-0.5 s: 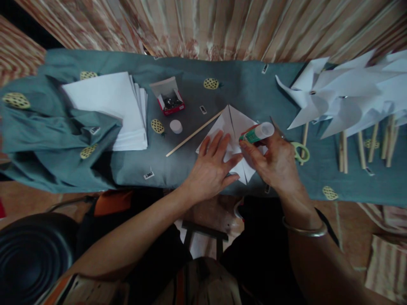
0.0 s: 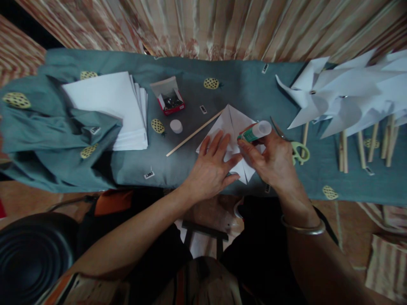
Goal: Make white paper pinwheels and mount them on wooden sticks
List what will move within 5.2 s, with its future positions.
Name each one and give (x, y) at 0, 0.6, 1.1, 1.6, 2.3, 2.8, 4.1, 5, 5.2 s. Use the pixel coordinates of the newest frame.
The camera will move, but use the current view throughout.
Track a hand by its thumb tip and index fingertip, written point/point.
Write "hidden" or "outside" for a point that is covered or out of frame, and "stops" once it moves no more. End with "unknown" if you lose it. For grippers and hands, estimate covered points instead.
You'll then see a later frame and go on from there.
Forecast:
green and white glue stick: (255, 133) (252, 134) (300, 128) (302, 135) (265, 159) (264, 161) (224, 144) (187, 126) (187, 126)
white glue stick cap: (176, 126) (176, 126) (176, 126) (189, 136) (218, 157) (227, 158) (200, 149) (170, 136) (170, 136)
slit white paper square (pinwheel head): (235, 143) (234, 143) (237, 143) (245, 145) (245, 145) (245, 145) (245, 145) (241, 148) (243, 145)
left hand: (238, 177)/(242, 156) (238, 178)/(241, 157) (236, 177)/(241, 157) (187, 136)/(189, 119) (223, 170)/(219, 148) (230, 171)/(226, 149) (213, 156)/(211, 141) (230, 176)/(234, 164) (232, 170)/(233, 164)
right hand: (239, 140)/(244, 135) (238, 143)/(242, 137) (280, 131)/(273, 132) (303, 130)/(283, 137) (272, 159)/(263, 151) (271, 162)/(266, 152) (248, 158)/(240, 148) (253, 174)/(239, 163) (255, 174)/(240, 163)

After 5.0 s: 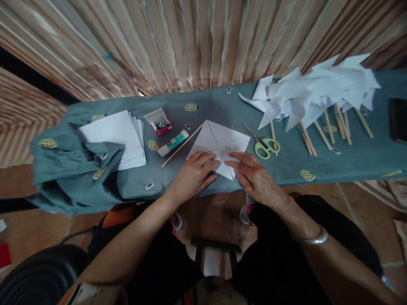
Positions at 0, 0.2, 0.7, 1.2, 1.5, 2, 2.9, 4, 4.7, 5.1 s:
left hand: (219, 176)/(220, 165) (218, 170)/(220, 166) (219, 167)/(222, 161) (218, 163)/(221, 162) (218, 163)/(221, 161) (218, 162)/(220, 161) (217, 161)/(220, 161) (215, 165)/(218, 162) (218, 173)/(220, 161) (225, 178)/(225, 176)
right hand: (237, 171)/(224, 164) (239, 171)/(224, 163) (227, 159)/(225, 159) (221, 153)/(222, 155) (220, 154)/(222, 153) (222, 153)/(220, 154) (227, 156)/(212, 148) (239, 138)/(238, 126) (245, 148)/(243, 137) (248, 151)/(244, 142)

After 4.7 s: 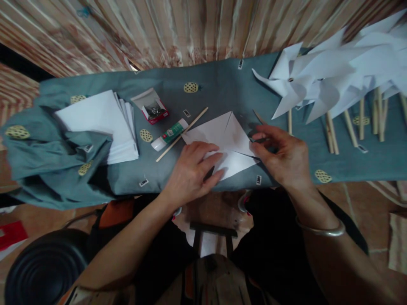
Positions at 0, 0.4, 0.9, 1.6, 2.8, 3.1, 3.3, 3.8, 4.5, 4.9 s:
slit white paper square (pinwheel head): (224, 147) (224, 147) (232, 158) (232, 154) (232, 152) stops
left hand: (221, 172)/(224, 158) (228, 177)/(227, 174) (221, 185)/(225, 182) (222, 183)/(225, 175) (223, 175)/(229, 172) (223, 176)/(229, 172) (223, 175)/(228, 172) (223, 175)/(229, 172) (224, 178)/(226, 174) (223, 178)/(225, 173)
right hand: (254, 143)/(252, 128) (257, 146)/(253, 135) (258, 166)/(244, 157) (243, 176)/(238, 177) (238, 166)/(236, 167) (243, 165)/(232, 159) (243, 168)/(225, 156) (235, 169)/(220, 156) (241, 166)/(225, 150) (251, 141)/(244, 125)

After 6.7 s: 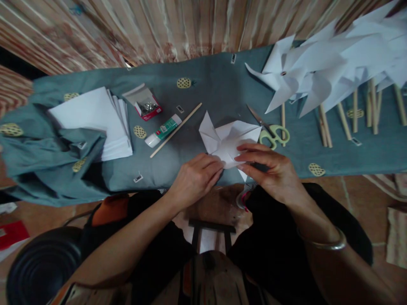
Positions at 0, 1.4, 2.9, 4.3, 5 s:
right hand: (240, 165)/(235, 162) (231, 155)/(229, 157) (232, 154)/(221, 149) (239, 159)/(222, 143) (254, 135)/(248, 122)

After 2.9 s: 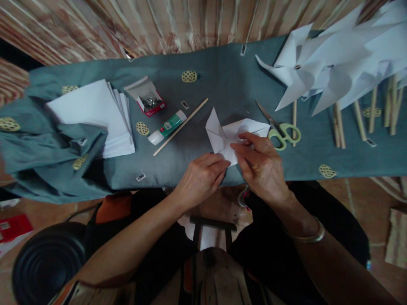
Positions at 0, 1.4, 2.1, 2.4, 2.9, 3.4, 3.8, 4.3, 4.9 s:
slit white paper square (pinwheel head): (229, 144) (231, 143) (234, 146) (232, 145) (234, 149) stops
left hand: (225, 169)/(230, 167) (224, 169)/(227, 166) (222, 168)/(228, 163) (212, 159)/(222, 154) (235, 188)/(237, 173) (229, 179)/(229, 176) (227, 181)/(227, 178) (230, 183)/(238, 177) (229, 176)/(237, 173)
right hand: (240, 153)/(227, 148) (246, 158)/(229, 142) (263, 133)/(257, 119) (265, 143)/(263, 130) (260, 159)/(260, 149) (269, 158)/(262, 150) (253, 172)/(247, 171) (245, 160)/(243, 163) (244, 160)/(235, 154)

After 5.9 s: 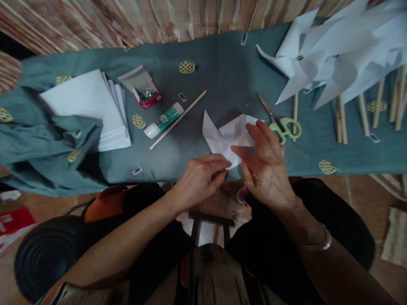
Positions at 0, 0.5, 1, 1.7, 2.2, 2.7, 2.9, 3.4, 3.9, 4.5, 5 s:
slit white paper square (pinwheel head): (229, 144) (228, 143) (228, 143) (227, 143) (225, 142) (225, 144) (224, 144) (235, 140) (237, 140) (229, 141) (223, 136)
left hand: (226, 170)/(234, 168) (225, 170)/(234, 168) (226, 170)/(234, 168) (200, 145)/(201, 131) (199, 136)/(193, 126) (198, 132)/(208, 130) (199, 132)/(211, 130) (192, 122)/(233, 133) (237, 144)/(235, 139) (235, 147)/(228, 138) (226, 143)/(219, 133)
right hand: (242, 160)/(229, 153) (242, 159)/(227, 152) (239, 159)/(225, 148) (237, 161)/(223, 149) (237, 154)/(224, 149) (237, 153)/(223, 148) (236, 154)/(221, 149) (231, 173)/(235, 141) (238, 176)/(239, 143) (237, 178)/(231, 142) (246, 165)/(239, 129)

